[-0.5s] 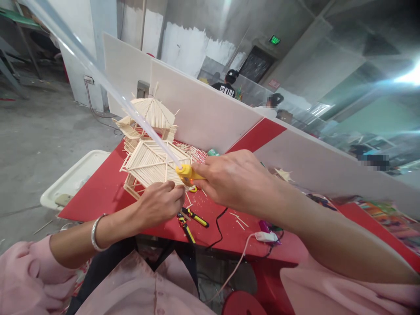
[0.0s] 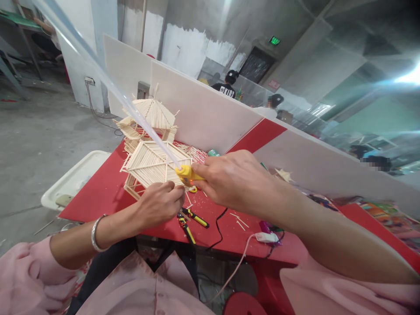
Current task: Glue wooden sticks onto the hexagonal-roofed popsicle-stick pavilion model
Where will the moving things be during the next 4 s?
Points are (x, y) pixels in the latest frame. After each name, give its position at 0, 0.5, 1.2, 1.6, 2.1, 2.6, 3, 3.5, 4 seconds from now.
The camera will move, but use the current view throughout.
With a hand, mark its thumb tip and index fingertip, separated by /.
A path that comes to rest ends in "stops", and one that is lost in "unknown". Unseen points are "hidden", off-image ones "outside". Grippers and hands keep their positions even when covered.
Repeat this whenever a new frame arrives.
yellow hot glue gun: (187, 173) (189, 173) (217, 196) (220, 199) (218, 198) stops
left hand: (183, 190)/(176, 199) (180, 193)/(177, 199) (177, 188)/(173, 192) (179, 188)/(178, 189) (173, 187)/(180, 189) stops
right hand: (200, 177)/(205, 180) (204, 177)/(207, 179) (217, 206)/(213, 210) (219, 208)/(216, 215) (218, 209)/(213, 215) stops

